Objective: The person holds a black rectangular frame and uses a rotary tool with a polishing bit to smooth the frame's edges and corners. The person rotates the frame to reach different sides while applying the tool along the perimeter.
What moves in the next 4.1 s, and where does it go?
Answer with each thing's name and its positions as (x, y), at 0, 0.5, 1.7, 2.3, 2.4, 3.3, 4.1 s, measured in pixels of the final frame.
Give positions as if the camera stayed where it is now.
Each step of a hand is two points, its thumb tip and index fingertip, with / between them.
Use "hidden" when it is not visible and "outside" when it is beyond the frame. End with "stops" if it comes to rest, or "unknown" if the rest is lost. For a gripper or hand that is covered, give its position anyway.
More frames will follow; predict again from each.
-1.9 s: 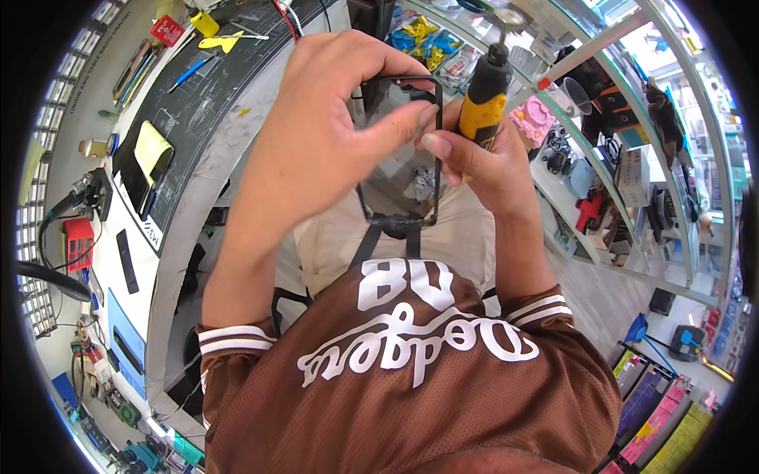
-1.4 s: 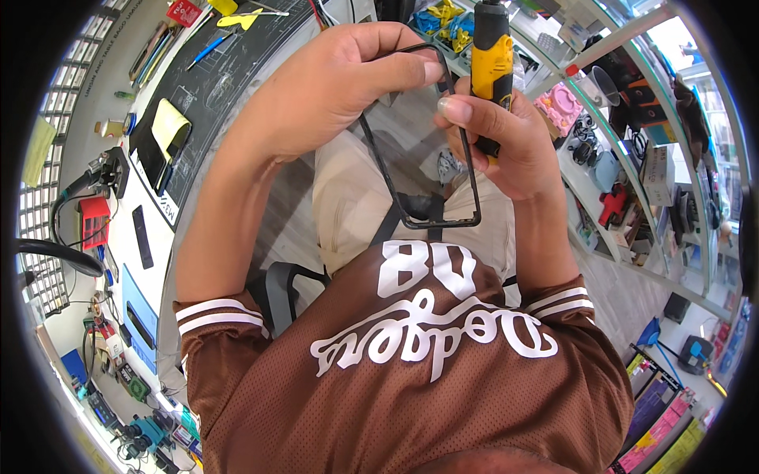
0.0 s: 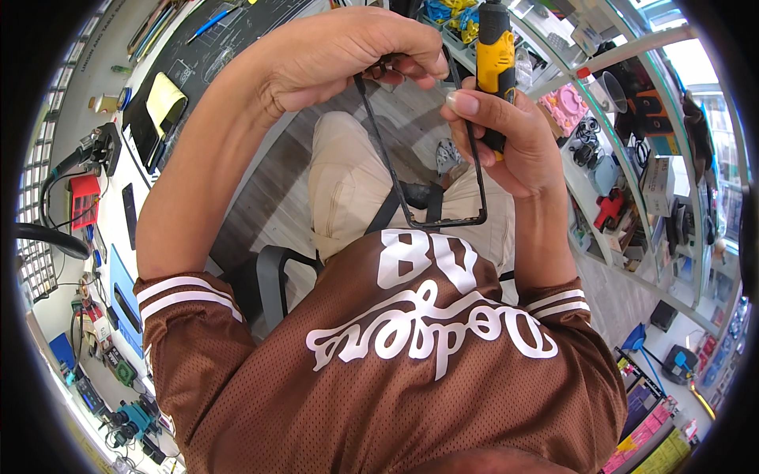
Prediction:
black rectangular phone frame: (421, 136) (440, 134) (283, 110) (195, 229) (174, 245) (127, 228) (121, 233)
yellow and black rotary tool: (495, 69) (516, 67) (378, 36) (204, 161) (204, 171) (287, 180) (285, 151)
left hand: (437, 60)/(425, 82) (432, 85)/(431, 69) (380, 172)/(235, 71) (257, 220)/(143, 156) (224, 246)/(132, 173) (80, 300)/(130, 139) (85, 322)/(132, 141)
right hand: (462, 96)/(441, 103) (490, 91)/(485, 113) (360, 56)/(333, 74) (206, 192)/(213, 213) (207, 207)/(215, 221) (283, 209)/(280, 183) (284, 172)/(278, 144)

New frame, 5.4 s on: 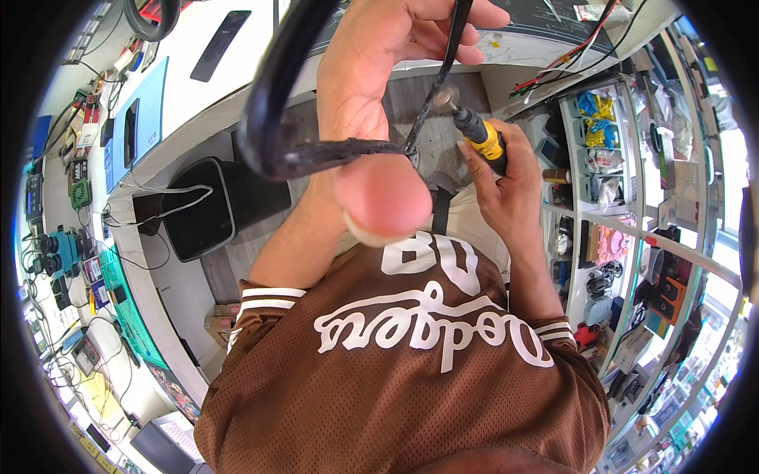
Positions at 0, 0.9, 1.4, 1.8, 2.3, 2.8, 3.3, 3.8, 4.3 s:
black rectangular phone frame: (350, 71) (293, 107) (355, 71) (398, 71) (403, 68) (300, 133) (286, 171) (284, 148) (338, 99)
yellow and black rotary tool: (484, 140) (473, 155) (496, 159) (462, 178) (469, 177) (498, 183) (496, 169) (506, 167) (555, 155)
left hand: (507, 84)/(486, 17) (465, 45)/(450, 2) (199, 57)/outside (295, 41)/(409, 15) (294, 27)/(416, 6) (367, 241)/outside (517, 176)/(486, 14) (531, 144)/(491, 32) (263, 182)/(501, 7)
right hand: (466, 153)/(482, 126) (460, 171)/(472, 147) (454, 177)/(472, 152) (432, 198)/(448, 165) (440, 195)/(454, 164) (472, 199)/(488, 170) (479, 179)/(495, 156) (488, 173)/(507, 154) (518, 162)/(524, 146)

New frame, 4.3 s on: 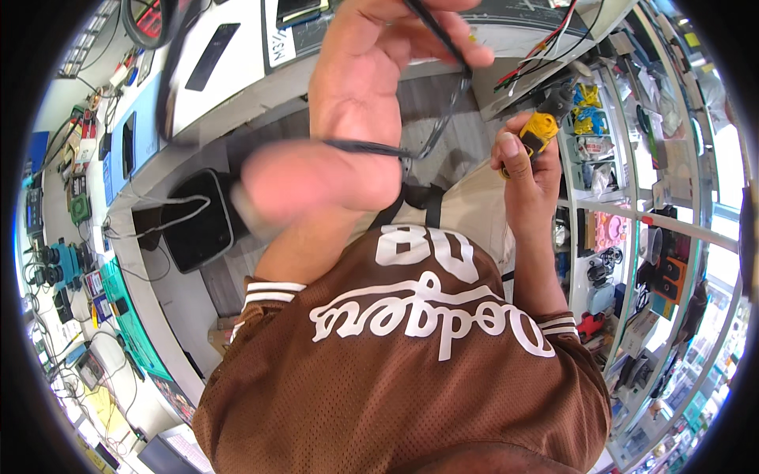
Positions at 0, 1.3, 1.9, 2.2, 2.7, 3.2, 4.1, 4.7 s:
black rectangular phone frame: (314, 71) (440, 102) (372, 93) (363, 98) (458, 83) (469, 101) (476, 124) (484, 114)
yellow and black rotary tool: (536, 133) (536, 121) (571, 119) (560, 125) (556, 96) (558, 92) (544, 131) (544, 125)
left hand: (251, 137)/outside outside/(468, 43) (306, 29)/(460, 19) (306, 36)/(455, 24) (402, 45)/(475, 72) (441, 61)/(493, 81) (511, 181)/(466, 77) (512, 210)/(465, 72)
right hand: (500, 142)/(506, 128) (512, 134)/(531, 105) (533, 126)/(541, 115) (526, 136)/(529, 125) (511, 99)/(489, 88) (511, 96)/(489, 91) (518, 113)/(535, 118) (521, 110)/(538, 111)

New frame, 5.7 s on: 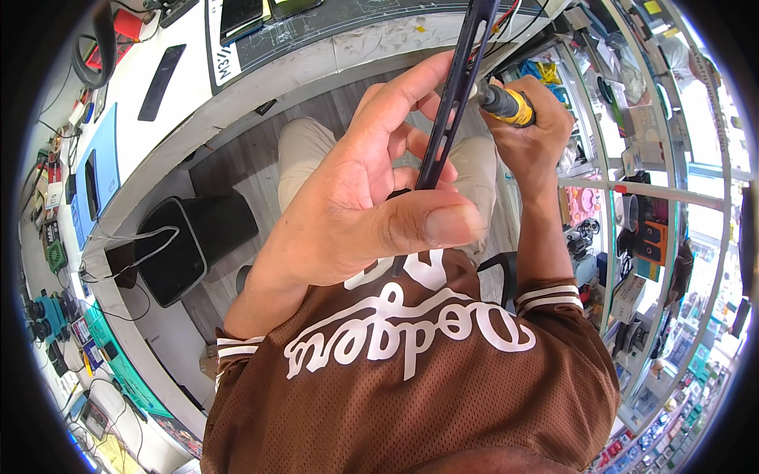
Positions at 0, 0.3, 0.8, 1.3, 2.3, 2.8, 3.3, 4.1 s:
black rectangular phone frame: (448, 108) (452, 108) (457, 118) (485, 125) (507, 134) (510, 135) hidden hidden
yellow and black rotary tool: (509, 105) (507, 110) (512, 109) (507, 118) (514, 124) (509, 133) (508, 135) hidden
right hand: (483, 90)/(501, 94) (483, 90)/(503, 98) (484, 90)/(504, 98) (483, 100)/(503, 106) (486, 106)/(505, 109) (486, 114)/(503, 120) (482, 113)/(500, 117) unknown

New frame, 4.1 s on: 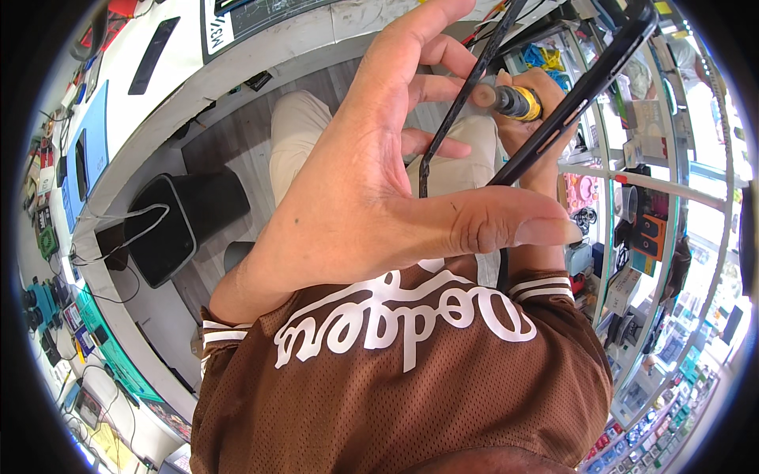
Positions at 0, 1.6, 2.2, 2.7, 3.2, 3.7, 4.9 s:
black rectangular phone frame: hidden hidden (514, 99) (518, 103) (522, 109) (530, 112) (532, 114)
yellow and black rotary tool: hidden (521, 104) (527, 88) (526, 91) (534, 93) (536, 98) (539, 102)

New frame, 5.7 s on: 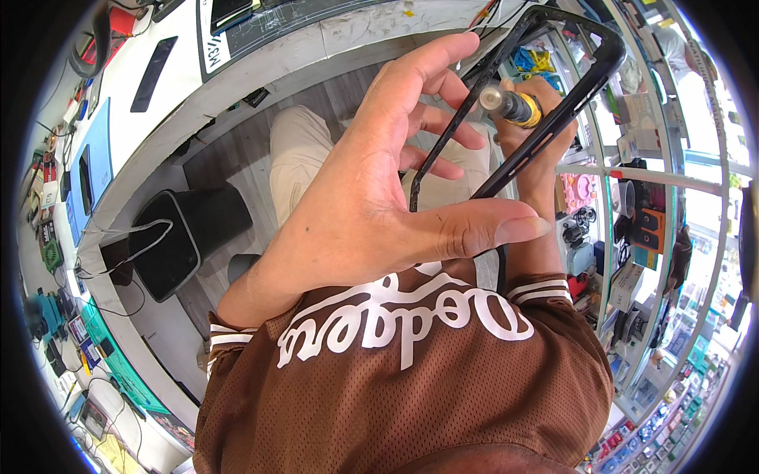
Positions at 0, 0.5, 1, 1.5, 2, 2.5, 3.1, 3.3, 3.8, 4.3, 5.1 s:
black rectangular phone frame: (511, 114) (512, 116) (510, 120) (508, 122) (512, 124) (508, 124) (505, 128) (506, 128) (509, 129) (510, 131) (467, 134)
yellow and black rotary tool: (519, 109) (527, 102) (532, 97) (535, 93) (538, 94) (535, 97) (542, 92) (543, 92) (546, 93) (550, 91) (531, 98)
left hand: (535, 251)/(454, 52) (532, 250)/(456, 55) (520, 256)/(456, 57) (518, 258)/(458, 61) (511, 257)/(476, 67) (508, 257)/(475, 70) (495, 252)/(484, 76) (495, 252)/(484, 77) (503, 252)/(488, 76) (507, 254)/(488, 77) (524, 185)/(464, 75)
right hand: (491, 90)/(509, 95) (495, 85)/(513, 89) (501, 81)/(519, 86) (502, 80)/(522, 85) (504, 81)/(523, 84) (504, 80)/(522, 86) (508, 75)/(527, 84) (511, 77)/(529, 83) (514, 78)/(532, 84) (517, 79)/(535, 82) (504, 89)/(523, 89)

